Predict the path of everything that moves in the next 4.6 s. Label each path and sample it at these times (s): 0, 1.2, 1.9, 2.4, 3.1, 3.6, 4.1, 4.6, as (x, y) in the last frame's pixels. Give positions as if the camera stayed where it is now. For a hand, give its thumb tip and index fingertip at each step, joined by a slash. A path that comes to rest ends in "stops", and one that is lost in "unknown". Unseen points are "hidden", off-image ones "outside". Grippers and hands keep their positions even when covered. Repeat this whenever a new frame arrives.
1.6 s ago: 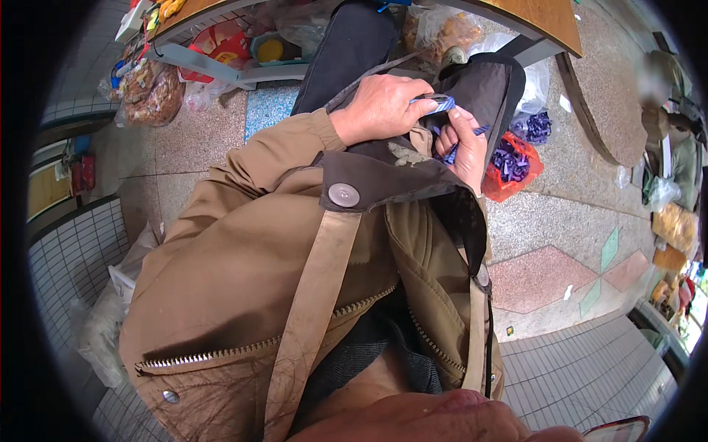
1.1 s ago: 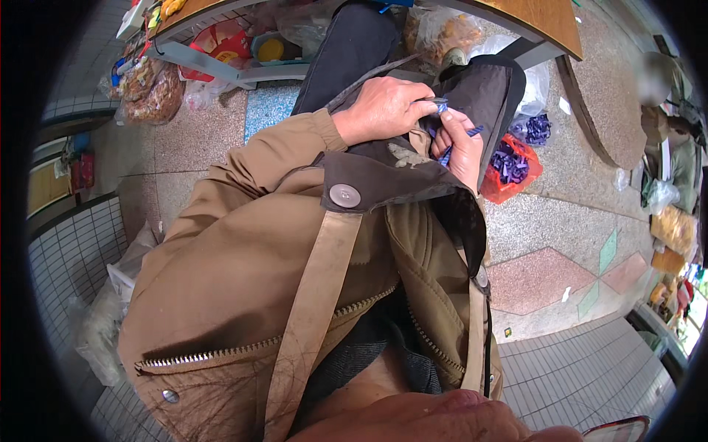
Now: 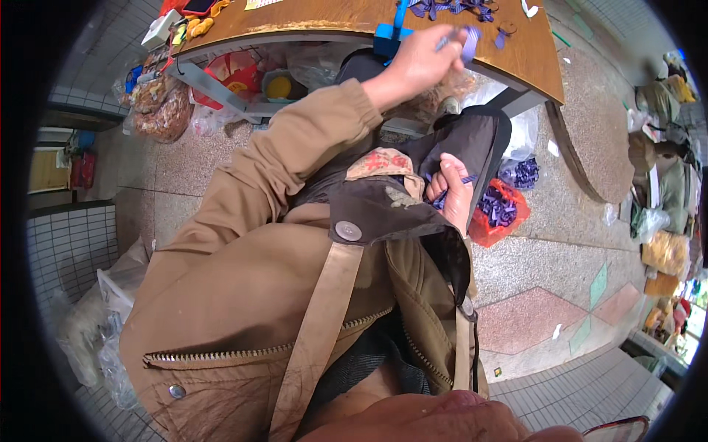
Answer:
small blue-handled thread snips: (447, 40) (454, 160) (432, 119) (431, 129) (437, 147) (437, 149) (438, 149) (426, 146)
purple striped ribbon bow: hidden hidden (444, 158) (446, 157) (457, 157) (459, 158) (456, 158) (450, 158)
left hand: (459, 55)/(462, 49) (454, 175)/(455, 164) (439, 132)/(434, 140) (441, 144)/(438, 150) (436, 154)/(438, 144) (434, 153)/(437, 146) (435, 153)/(436, 147) (426, 149)/(428, 144)
right hand: (447, 162)/(445, 157) (430, 161)/(429, 158) (435, 161)/(444, 149) (434, 160)/(436, 155) (449, 159)/(444, 162) (448, 160)/(445, 159) (448, 159)/(446, 160) (466, 158)/(456, 165)

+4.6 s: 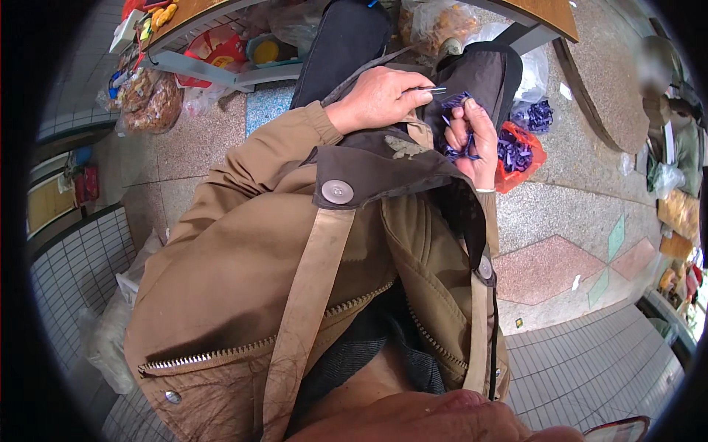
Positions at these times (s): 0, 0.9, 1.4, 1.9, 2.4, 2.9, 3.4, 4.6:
left hand: (428, 94)/(429, 88) (430, 104)/(431, 95) (428, 103)/(429, 96) (423, 104)/(422, 98) (425, 107)/(423, 101) (425, 107)/(423, 102) (422, 100)/(418, 94) (434, 102)/(436, 104)

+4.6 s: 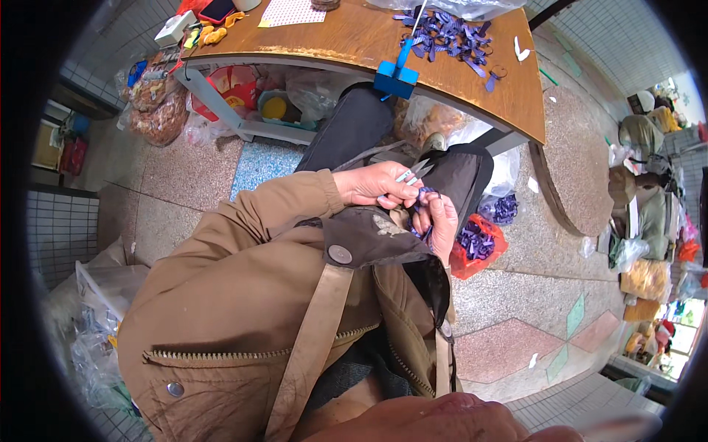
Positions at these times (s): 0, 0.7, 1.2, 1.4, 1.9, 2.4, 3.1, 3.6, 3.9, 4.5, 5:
small blue-handled thread snips: (414, 173) (418, 179) (415, 173) (415, 178) (418, 183) (420, 185) (407, 179) (410, 167) (442, 59) (430, 206) (435, 205)
purple striped ribbon bow: (425, 194) (417, 189) (424, 188) (424, 188) (424, 189) (421, 193) (421, 189) (425, 175) (461, 74) hidden hidden
handful of purple ribbon bows: (423, 231) (414, 230) (420, 232) (421, 233) (422, 232) (422, 232) (419, 237) (428, 232) (425, 236) (452, 223) (442, 224)
left hand: (417, 193)/(417, 195) (408, 181)/(415, 178) (418, 181)/(416, 172) (416, 185)/(413, 175) (416, 190)/(414, 182) (416, 189)/(414, 183) (413, 191)/(409, 189) (415, 176)/(410, 173) (453, 75)/(452, 72) (433, 217)/(439, 206) (441, 221)/(447, 210)
right hand: (437, 201)/(431, 198) (417, 195)/(416, 193) (431, 196)/(428, 195) (433, 198)/(431, 196) (431, 198)/(429, 197) (431, 197)/(429, 197) (428, 197)/(427, 192) (447, 197)/(442, 197) (445, 198)/(439, 199) (482, 198)/(478, 198) (466, 194)/(459, 191)

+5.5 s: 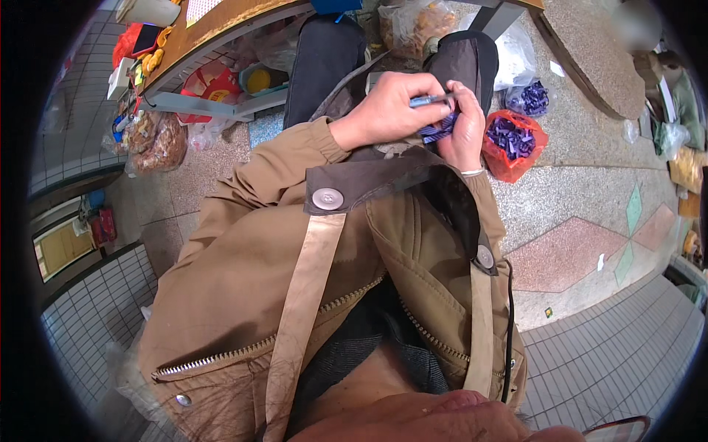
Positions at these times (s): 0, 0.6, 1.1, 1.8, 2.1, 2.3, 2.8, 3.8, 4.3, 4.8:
small blue-handled thread snips: (429, 99) (423, 104) (411, 88) (423, 94) (423, 93) (423, 86) (414, 96) (420, 99) (415, 103) (414, 104)
handful of purple ribbon bows: (439, 127) (438, 142) (441, 145) (434, 145) (436, 146) (440, 143) (442, 139) (437, 140) stops
left hand: (444, 112)/(440, 104) (420, 103)/(426, 95) (420, 96)/(415, 88) (421, 97)/(419, 94) (419, 95)/(417, 92) (417, 92)/(415, 91) (415, 104)/(414, 94) (414, 105)/(414, 96) (412, 109)/(410, 104) (415, 108)/(412, 103)
right hand: (462, 84)/(455, 83) (449, 92)/(437, 93) (447, 99)/(444, 96) (435, 103)/(436, 99) (433, 103)/(436, 99) (443, 99)/(441, 98) (455, 92)/(447, 99) (450, 91)/(440, 104) (452, 94)/(444, 98) (456, 93)/(448, 95)

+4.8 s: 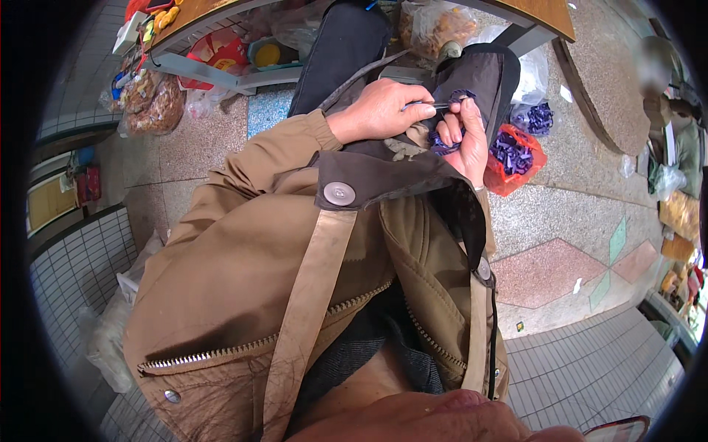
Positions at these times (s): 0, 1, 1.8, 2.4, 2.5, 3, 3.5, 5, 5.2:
small blue-handled thread snips: (429, 106) (448, 91) (431, 73) (428, 80) (433, 85) (436, 91) (431, 88) (428, 83) (419, 69)
purple striped ribbon bow: (460, 96) (445, 103) (445, 98) (444, 102) (441, 106) (437, 100) (444, 98) (430, 108) (427, 105)
handful of purple ribbon bows: (446, 143) (433, 126) (441, 145) hidden hidden hidden (445, 152) hidden hidden
left hand: (430, 111)/(427, 105) (447, 94)/(460, 90) (441, 85)/(435, 91) (439, 110)/(437, 102) (436, 106)/(437, 98) (428, 93)/(433, 87) (432, 97)/(426, 85) (434, 96)/(426, 98) (429, 83)/(424, 90)
right hand: (473, 104)/(465, 104) (443, 108)/(438, 109) (452, 106)/(443, 105) (450, 104)/(453, 101) (448, 107)/(449, 102) (443, 101)/(442, 100) (457, 105)/(451, 103) (440, 111)/(440, 109) (440, 110)/(440, 109)

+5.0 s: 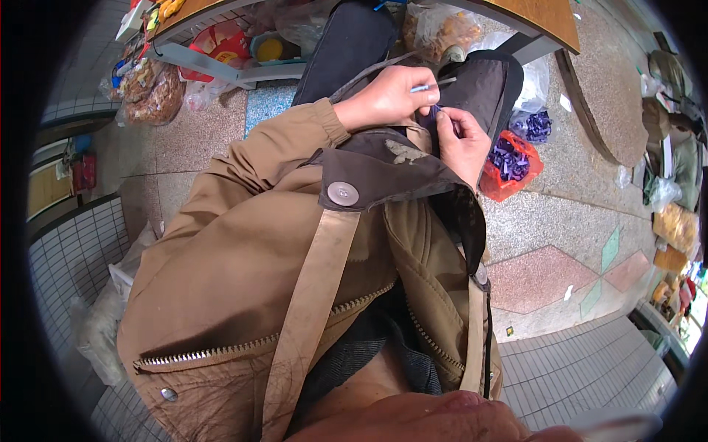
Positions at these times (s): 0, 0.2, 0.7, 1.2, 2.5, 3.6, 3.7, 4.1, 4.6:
small blue-handled thread snips: (431, 86) (423, 72) (434, 97) (427, 95) (418, 73) (454, 104) (459, 133) (462, 127) (457, 112)
purple striped ribbon bow: (433, 112) (429, 109) (441, 110) (443, 104) (433, 95) hidden hidden hidden hidden
handful of purple ribbon bows: hidden hidden (449, 158) (444, 156) (458, 157) (475, 137) (474, 134) (469, 127) (455, 132)
left hand: (436, 100)/(428, 102) (433, 86)/(428, 94) (434, 102)/(431, 94) (435, 102)/(431, 96) (429, 91)/(425, 92) (469, 124)/(484, 102) (462, 154)/(482, 128) (462, 138)/(477, 116) (460, 124)/(466, 108)
right hand: (442, 115)/(442, 113) (442, 114)/(441, 113) (459, 114)/(457, 116) (453, 112)/(451, 113) (487, 112)/(486, 111) (510, 114)/(499, 107) (506, 112)/(494, 105) (497, 113)/(482, 100) (486, 104)/(465, 100)

